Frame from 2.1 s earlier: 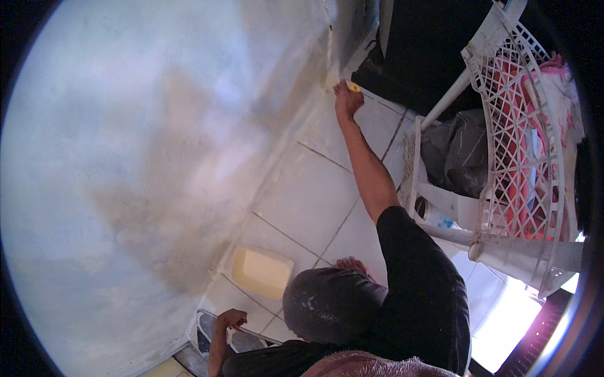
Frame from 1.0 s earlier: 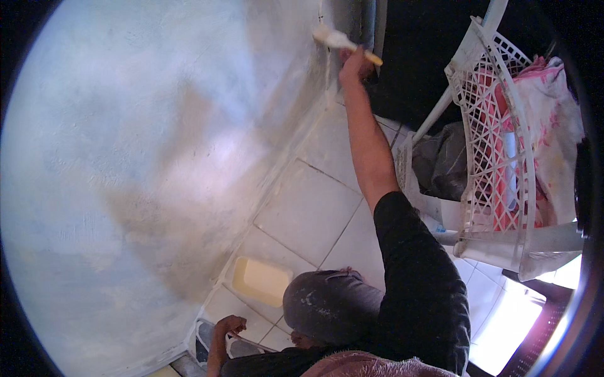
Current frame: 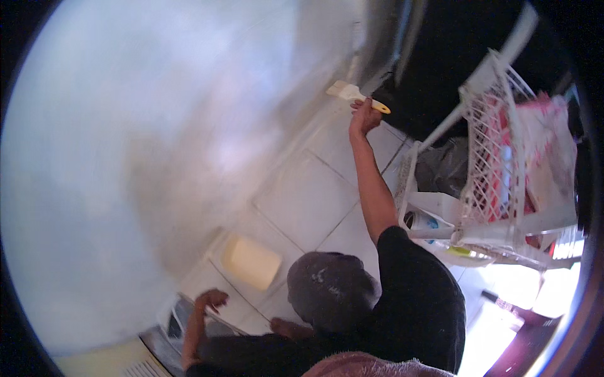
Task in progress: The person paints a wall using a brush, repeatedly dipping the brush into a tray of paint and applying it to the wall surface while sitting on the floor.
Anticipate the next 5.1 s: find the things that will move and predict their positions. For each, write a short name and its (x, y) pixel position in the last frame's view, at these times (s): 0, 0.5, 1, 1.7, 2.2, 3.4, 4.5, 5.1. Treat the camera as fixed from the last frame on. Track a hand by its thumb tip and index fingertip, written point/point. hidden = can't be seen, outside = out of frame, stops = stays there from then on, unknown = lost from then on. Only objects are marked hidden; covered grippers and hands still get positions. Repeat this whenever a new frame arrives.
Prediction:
yellow-handled paintbrush: (358, 96) (254, 255) (239, 244) (256, 247) (253, 260) (269, 144) (296, 121) (318, 97)
left hand: (226, 300)/(227, 302) (222, 287)/(223, 291) (217, 291)/(219, 294) (216, 291)/(215, 297) (212, 308)/(210, 305) (220, 297)/(217, 302) (220, 296)/(218, 302) (221, 285)/(222, 290)
right hand: (364, 97)/(359, 100) (254, 254)/(257, 248) (243, 247)/(241, 241) (255, 255)/(259, 247) (253, 257)/(258, 256) (280, 149)/(277, 141) (299, 131)/(300, 122) (316, 108)/(317, 101)

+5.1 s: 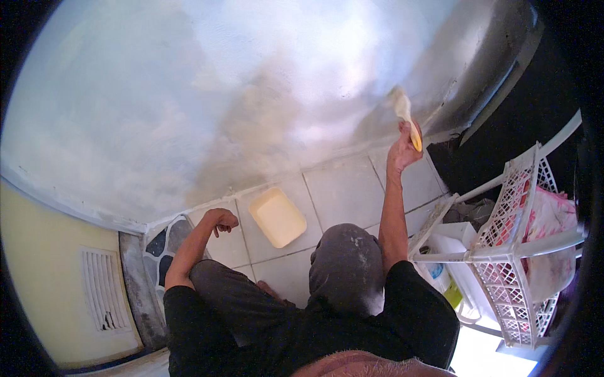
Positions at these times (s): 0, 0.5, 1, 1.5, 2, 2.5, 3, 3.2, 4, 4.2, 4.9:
yellow-handled paintbrush: (407, 117) (297, 167) (285, 218) (278, 214) (275, 208) (288, 221) (281, 214) (275, 226) (283, 210) (286, 197) (288, 205)
left hand: (232, 227)/(230, 232) (234, 227)/(232, 232) (231, 231)/(228, 234) (230, 230)/(225, 235) (230, 230)/(226, 234) (235, 231)/(229, 235) (226, 234)/(222, 239) (226, 234)/(221, 239) stops
right hand: (402, 124)/(405, 119) (304, 172)/(302, 165) (282, 221)/(291, 217) (278, 218)/(282, 213) (281, 212)/(279, 206) (286, 222)/(297, 221) (281, 219)/(287, 216) (278, 231)/(284, 227) (280, 209)/(289, 210) (285, 202)/(293, 201) (287, 206)/(294, 210)

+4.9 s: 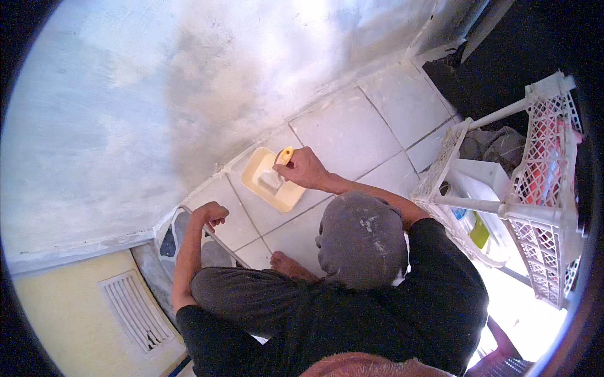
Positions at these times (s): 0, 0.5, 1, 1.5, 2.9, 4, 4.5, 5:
yellow-handled paintbrush: (277, 168) (273, 178) (328, 74) (374, 38) (319, 39) (284, 173) (270, 181) (270, 176)
right hand: (277, 169)/(287, 171) (275, 183)/(281, 180) (339, 83)/(335, 78) (373, 45)/(375, 38) (317, 54)/(323, 39) (281, 174)/(287, 168) (274, 184)/(273, 177) (271, 183)/(278, 179)

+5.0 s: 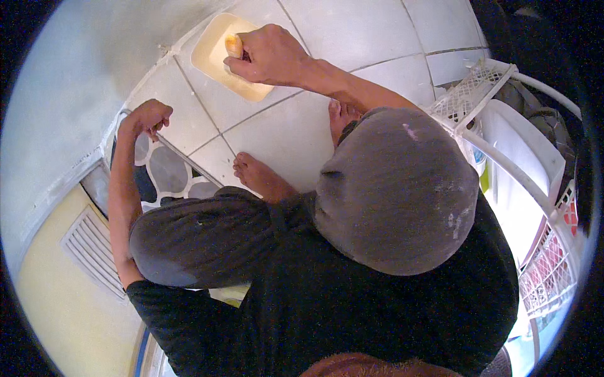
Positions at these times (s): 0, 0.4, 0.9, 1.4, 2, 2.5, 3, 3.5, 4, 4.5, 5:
yellow-handled paintbrush: (233, 51) (221, 56) (209, 60) (226, 31) (223, 35) (216, 60) (222, 41) (247, 55) outside outside outside
left hand: (166, 115)/(162, 124) (166, 115)/(163, 123) (165, 119)/(161, 126) (163, 126)/(161, 124) (174, 111)/(171, 112) (174, 111)/(170, 111) (166, 119)/(171, 111) (174, 118)/(175, 113) (169, 136)/(166, 140) stops
right hand: (235, 61)/(245, 55) (232, 67)/(234, 55) (220, 66)/(220, 58) (237, 46)/(244, 39) (232, 48)/(240, 43) (224, 70)/(232, 63) (231, 43)/(226, 35) (250, 59)/(256, 53) outside outside outside

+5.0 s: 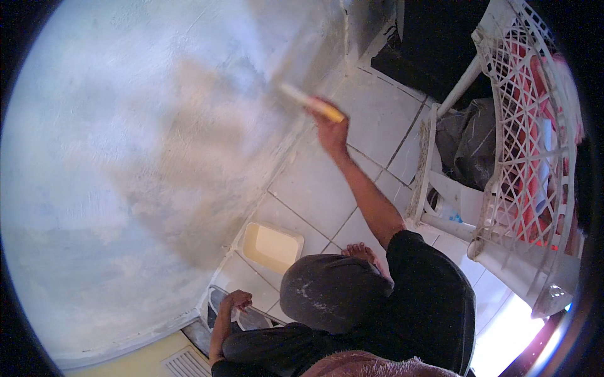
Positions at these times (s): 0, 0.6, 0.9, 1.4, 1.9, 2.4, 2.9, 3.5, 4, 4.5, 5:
yellow-handled paintbrush: (311, 102) (359, 39) (289, 115) (349, 38) (303, 83) (281, 140) (267, 245) (259, 247) (257, 251) (263, 242) (265, 259)
left hand: (250, 303)/(249, 304) (246, 309)/(250, 300) (246, 307)/(251, 296) (246, 306)/(253, 295) (245, 303)/(250, 296) (245, 298)/(253, 290) (253, 265)/(254, 271) (245, 261)/(250, 266) (246, 266)/(248, 271) (244, 272)/(247, 276) (238, 289)/(242, 281)
right hand: (313, 110)/(315, 99) (355, 45)/(357, 40) (300, 118)/(297, 109) (343, 45)/(346, 40) (313, 90)/(311, 84) (290, 146)/(289, 136) (266, 246)/(271, 239) (263, 248)/(258, 243) (260, 253)/(257, 248) (262, 248)/(265, 240) (268, 266)/(276, 260)

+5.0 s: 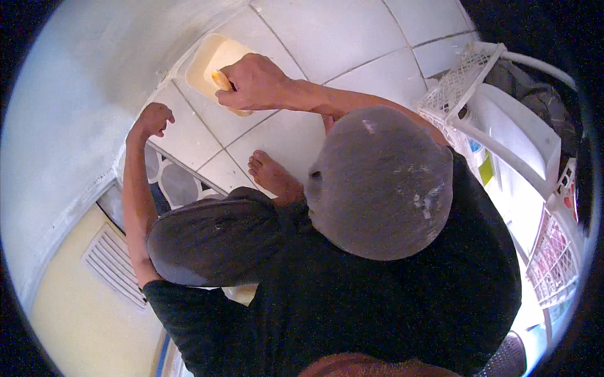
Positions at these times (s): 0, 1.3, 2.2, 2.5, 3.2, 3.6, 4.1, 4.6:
left hand: (163, 132)/(170, 122) (182, 132)/(183, 125) (171, 158)/(178, 144) (170, 153)/(180, 141) (175, 157)/(181, 144) (175, 155)/(183, 144) (174, 148)/(183, 135) (175, 153)/(182, 140)
right hand: (224, 94)/(238, 88) (225, 83)/(234, 75) unknown

